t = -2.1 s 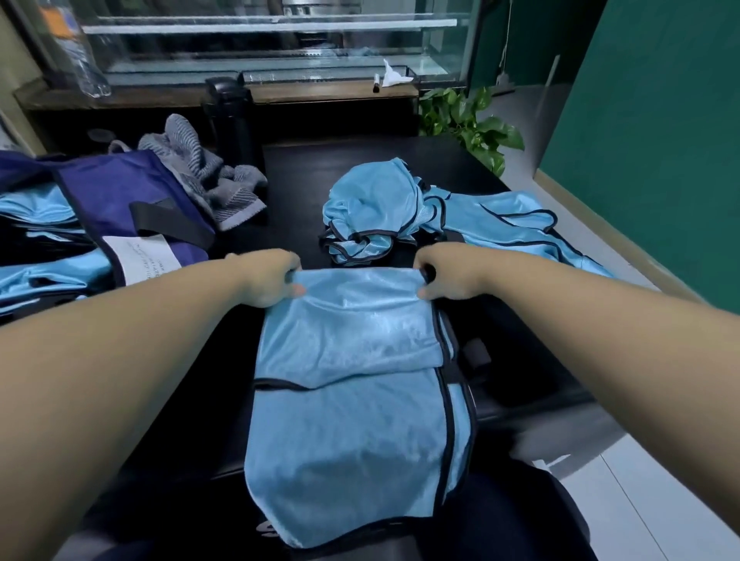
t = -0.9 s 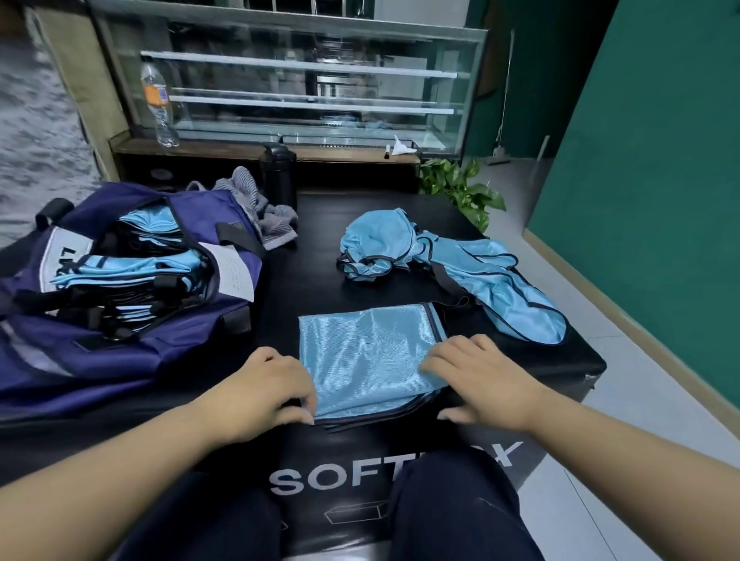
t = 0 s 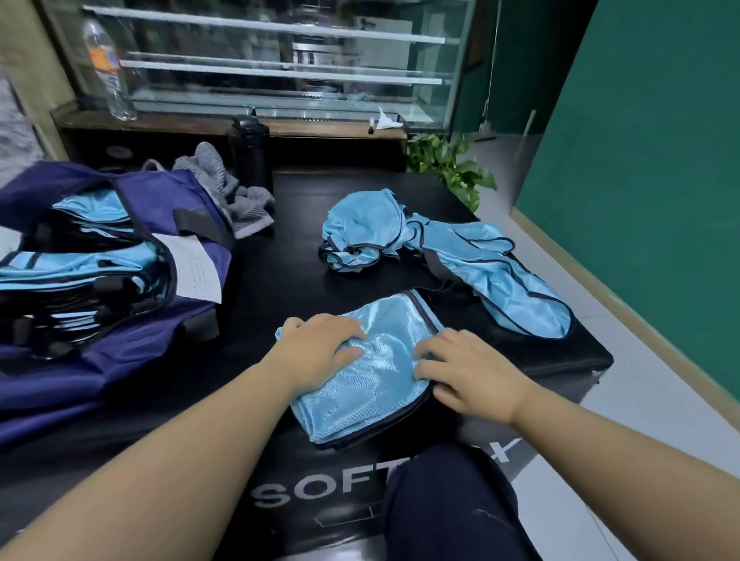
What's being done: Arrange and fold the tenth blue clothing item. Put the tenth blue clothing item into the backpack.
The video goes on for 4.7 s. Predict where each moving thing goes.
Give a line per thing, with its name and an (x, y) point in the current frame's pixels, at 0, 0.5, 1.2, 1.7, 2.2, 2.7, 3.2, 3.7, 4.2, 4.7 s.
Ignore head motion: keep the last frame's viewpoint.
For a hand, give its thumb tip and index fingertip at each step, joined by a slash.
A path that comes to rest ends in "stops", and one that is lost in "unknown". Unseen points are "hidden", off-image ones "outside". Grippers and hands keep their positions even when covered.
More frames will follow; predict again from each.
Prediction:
light blue sports bib with black trim: (372, 368) (357, 343) (356, 339) (344, 317) (338, 335) (345, 335) (334, 382) (245, 395) (180, 274) (120, 256)
left hand: (363, 344)/(370, 334) (315, 352)/(306, 365) (316, 404)/(335, 366) (294, 330)/(311, 320) (277, 311)/(280, 321) (307, 313)/(277, 328) (285, 339)/(264, 348) (220, 325)/(179, 308) (75, 304)/(80, 292) outside
right hand: (438, 379)/(420, 377) (409, 316)/(375, 290) (419, 380)/(394, 349) (386, 320)/(398, 336) (383, 299)/(395, 328) (385, 310)/(397, 321) (339, 335)/(344, 286) (185, 330)/(210, 318) (193, 222)/(194, 222) (125, 230)/(147, 214)

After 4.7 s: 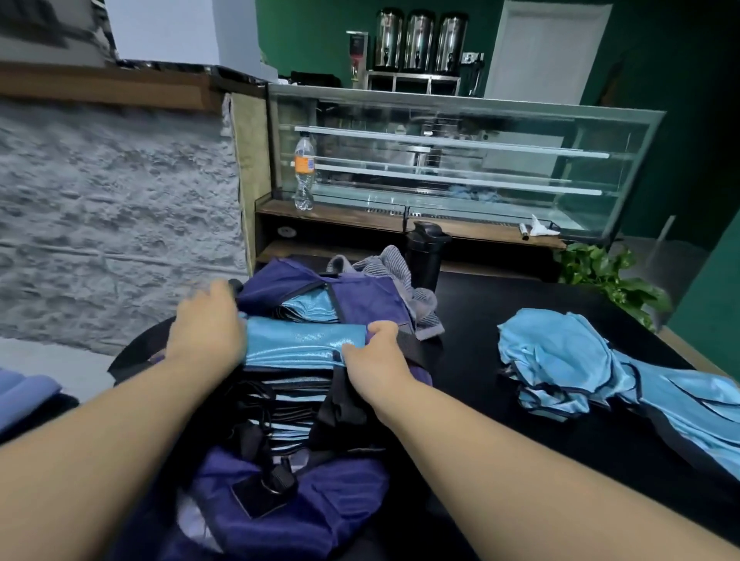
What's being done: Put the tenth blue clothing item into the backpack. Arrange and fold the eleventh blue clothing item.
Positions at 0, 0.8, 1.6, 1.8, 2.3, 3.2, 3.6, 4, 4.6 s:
light blue sports bib with black trim: (298, 344) (279, 350) stops
light blue sports bib with black trim: (557, 359) (557, 359) (557, 359) (557, 359) (560, 360) (573, 439) (558, 503) outside outside
left hand: (234, 318)/(221, 304) (394, 361)/(413, 323) (488, 448)/(483, 406) (488, 452)/(485, 411) (484, 452)/(483, 415) (550, 530)/(548, 504) outside outside outside
right hand: (347, 343)/(360, 326) (430, 387)/(414, 344) (579, 408)/(614, 373) (569, 399)/(593, 360) (561, 409)/(567, 400) outside/(570, 528) (646, 516)/(664, 473) outside/(587, 553) outside

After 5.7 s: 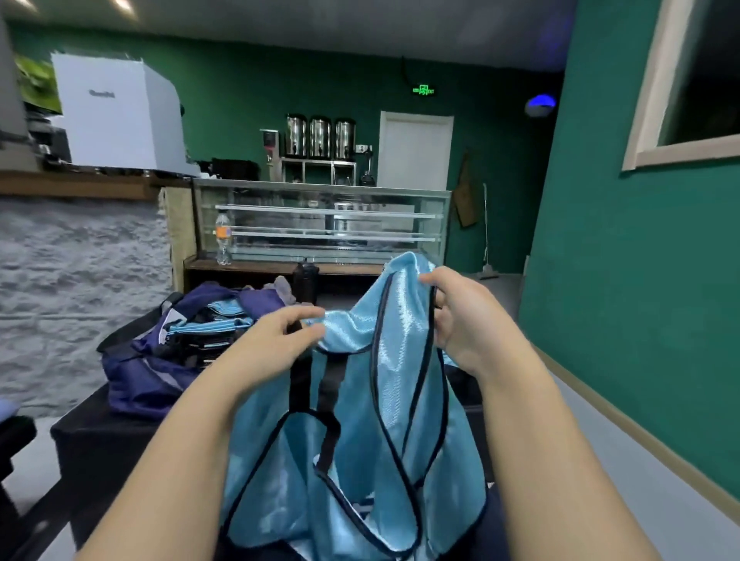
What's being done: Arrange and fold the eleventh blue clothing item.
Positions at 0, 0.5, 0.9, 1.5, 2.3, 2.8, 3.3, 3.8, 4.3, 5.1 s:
light blue sports bib with black trim: (364, 422) (380, 421) (378, 413) (365, 419) (362, 428) (360, 435) (356, 435) (344, 441) (339, 445) (361, 454)
left hand: (329, 330)/(334, 317) (364, 318)/(364, 331) (327, 277)/(349, 264) (315, 297)/(314, 232) (336, 289)/(347, 257) (322, 290)/(331, 265) (322, 276)/(314, 286) (330, 261)/(344, 287) (296, 278)/(315, 281) (399, 383)/(400, 348)
right hand: (411, 280)/(405, 286) (390, 321)/(374, 296) (377, 298)/(353, 304) (394, 291)/(405, 271) (369, 315)/(369, 286) (385, 298)/(376, 291) (381, 276)/(372, 296) (321, 332)/(340, 309) (366, 374)/(355, 367) (376, 344)/(385, 347)

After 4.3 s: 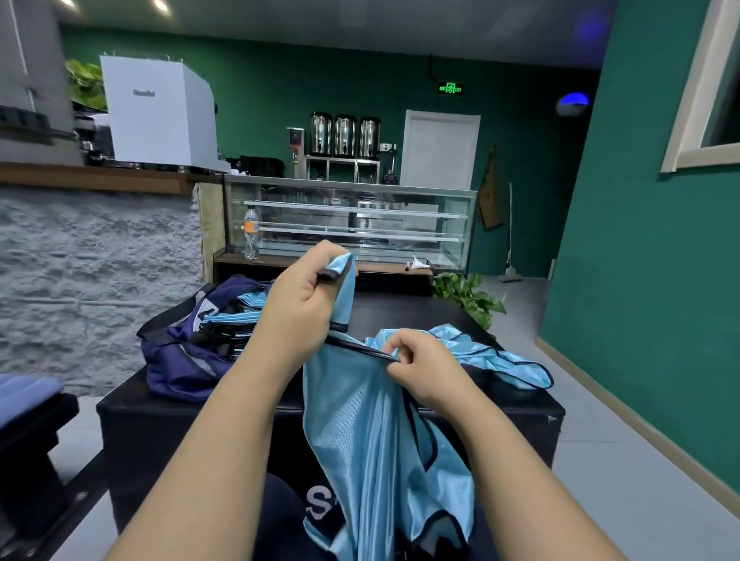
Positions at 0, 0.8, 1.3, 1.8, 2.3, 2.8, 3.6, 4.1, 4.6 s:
light blue sports bib with black trim: (370, 434) (391, 443) (358, 398) (388, 408) (411, 401) (392, 405) (382, 425) (396, 424) (419, 424)
left hand: (336, 271)/(354, 274) (430, 378)/(431, 343) (377, 298)/(383, 294) (394, 307)/(391, 322) (402, 291)/(405, 263) (379, 299)/(389, 293) (375, 278)/(395, 280) (394, 295)/(419, 283) (404, 341)/(420, 334)
right hand: (394, 368)/(384, 360) (407, 339)/(417, 341) (419, 344)/(443, 340) (453, 300)/(437, 288) (438, 316)/(429, 274) (438, 307)/(432, 302) (395, 317)/(393, 339) (422, 305)/(412, 324) (476, 302)/(451, 295)

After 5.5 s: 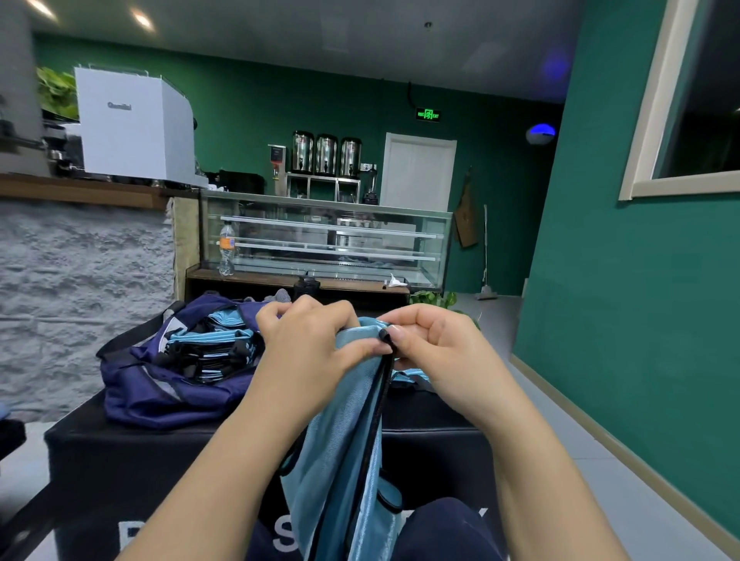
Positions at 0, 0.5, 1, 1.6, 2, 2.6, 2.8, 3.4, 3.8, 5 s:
light blue sports bib with black trim: (345, 445) (365, 427) (349, 360) (372, 350) (363, 362) (402, 367) (400, 363) (376, 367) (371, 375) (340, 367)
left hand: (398, 348)/(351, 349) (398, 320)/(355, 339) (371, 221)/(319, 217) (366, 206)/(337, 216) (383, 201)/(368, 214) (400, 363)/(364, 352) (367, 328)/(340, 325) (336, 304)/(308, 304) (335, 332)/(339, 307) (351, 297)/(343, 297)
right hand: (384, 326)/(370, 326) (393, 311)/(394, 307) (408, 217)/(399, 214) (387, 190)/(395, 204) (382, 192)/(392, 211) (440, 189)/(450, 207) (473, 215)/(476, 232) (444, 193)/(450, 210) (419, 227)/(424, 238) (349, 297)/(342, 296)

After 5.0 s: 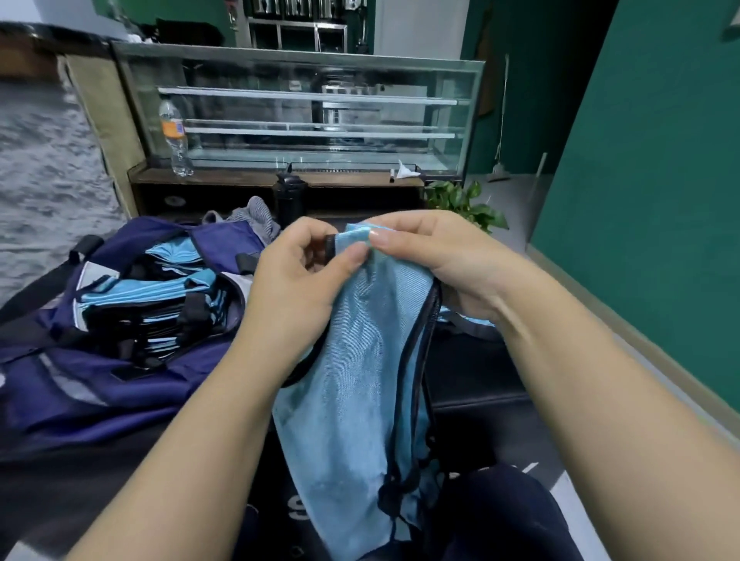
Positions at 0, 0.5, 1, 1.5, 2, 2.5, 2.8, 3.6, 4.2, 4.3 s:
light blue sports bib with black trim: (358, 387) (360, 414) (351, 422) (349, 430) (364, 435) (370, 438) (358, 436) (357, 435) (368, 447) (368, 452)
left hand: (367, 240)/(351, 243) (366, 307)/(376, 307) (352, 317)/(363, 309) (338, 318)/(360, 310) (348, 376)/(369, 319) (366, 376)/(370, 343) (364, 349)/(359, 339) (342, 359)/(365, 351) (359, 355)/(360, 363) (353, 357)/(359, 360)
right hand: (363, 245)/(349, 242) (411, 298)/(414, 282) (424, 327)/(410, 333) (416, 352)/(399, 333) (434, 341)/(409, 324) (429, 338)/(414, 326) (423, 346)/(415, 342) (433, 354)/(420, 358) (414, 371)/(433, 373) (414, 364)/(429, 370)

